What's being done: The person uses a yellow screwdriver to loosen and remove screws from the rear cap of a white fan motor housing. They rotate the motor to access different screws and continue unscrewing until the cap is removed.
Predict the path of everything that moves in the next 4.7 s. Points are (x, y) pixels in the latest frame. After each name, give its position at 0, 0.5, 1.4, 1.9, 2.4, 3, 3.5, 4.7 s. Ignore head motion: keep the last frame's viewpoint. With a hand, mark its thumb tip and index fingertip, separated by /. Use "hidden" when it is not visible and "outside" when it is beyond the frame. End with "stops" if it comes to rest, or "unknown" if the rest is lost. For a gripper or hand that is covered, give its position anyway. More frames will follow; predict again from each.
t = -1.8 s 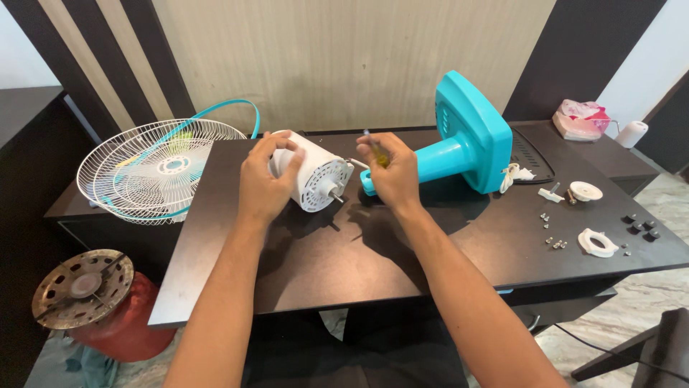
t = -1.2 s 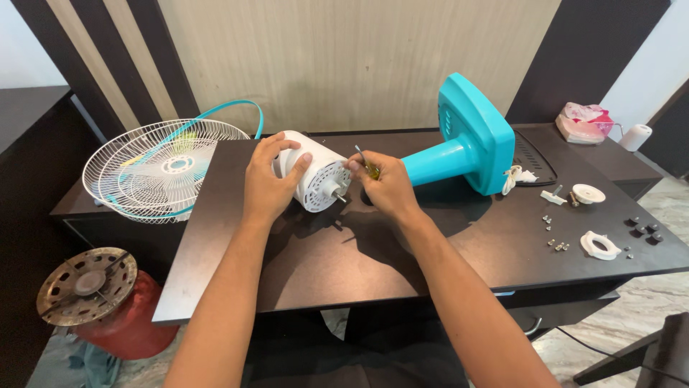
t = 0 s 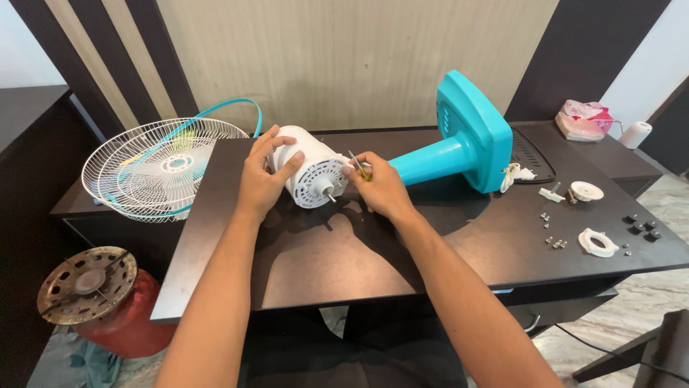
white fan motor housing: (308, 168) (304, 170) (305, 168) (310, 155) (315, 146) (296, 148) (294, 152) (302, 159)
yellow-handled screwdriver: (361, 169) (356, 173) (363, 161) (362, 168) (368, 158) (354, 163) (360, 157) (341, 168)
left hand: (301, 155)/(294, 142) (288, 146)/(291, 139) (308, 208)/(283, 130) (299, 165)/(278, 133) (314, 152)/(284, 128) (305, 150)/(259, 126) (304, 150)/(263, 150) (319, 171)/(265, 113)
right hand: (344, 169)/(352, 168) (339, 176)/(350, 170) (356, 150)/(350, 156) (336, 164)/(340, 151) (345, 151)/(344, 141) (331, 160)/(332, 138) (345, 150)/(337, 143) (337, 167)/(331, 173)

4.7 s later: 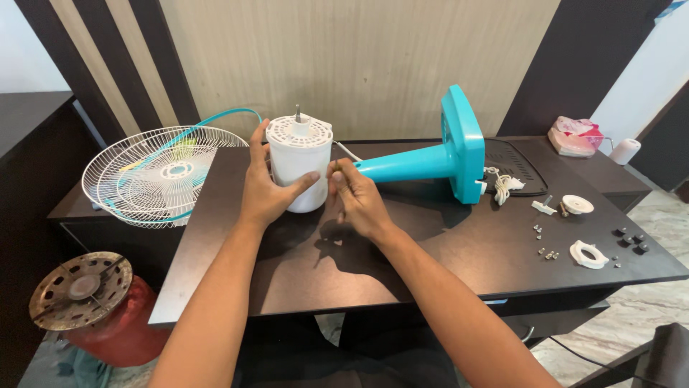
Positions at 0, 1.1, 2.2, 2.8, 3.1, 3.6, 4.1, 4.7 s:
right hand: (333, 174)/(328, 180) (318, 189)/(320, 194) (327, 183)/(325, 184) (324, 188)/(324, 190) (330, 181)/(329, 188) (350, 178)/(345, 183) (338, 161)/(330, 170) (338, 173)/(338, 171)

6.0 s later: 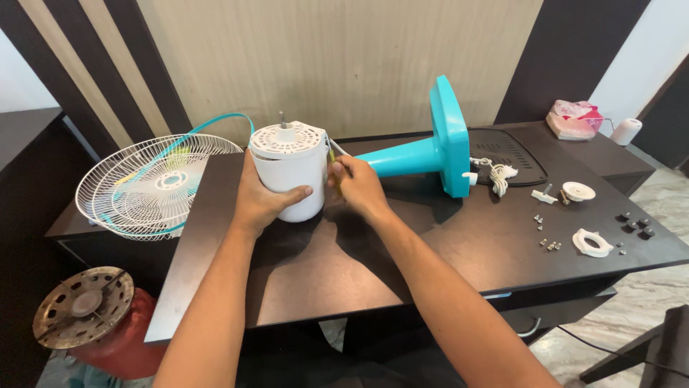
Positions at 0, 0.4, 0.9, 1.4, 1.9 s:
yellow-handled screwdriver: (332, 158) (329, 162) (336, 152) (367, 158) (360, 161)
left hand: (311, 190)/(277, 140) (306, 190)/(278, 140) (304, 194)/(278, 136) (307, 192)/(268, 134) (262, 157)/(254, 116)
right hand: (333, 166)/(328, 175) (331, 169)/(327, 176) (340, 158)/(340, 160) (358, 153)/(362, 171) (349, 153)/(357, 171)

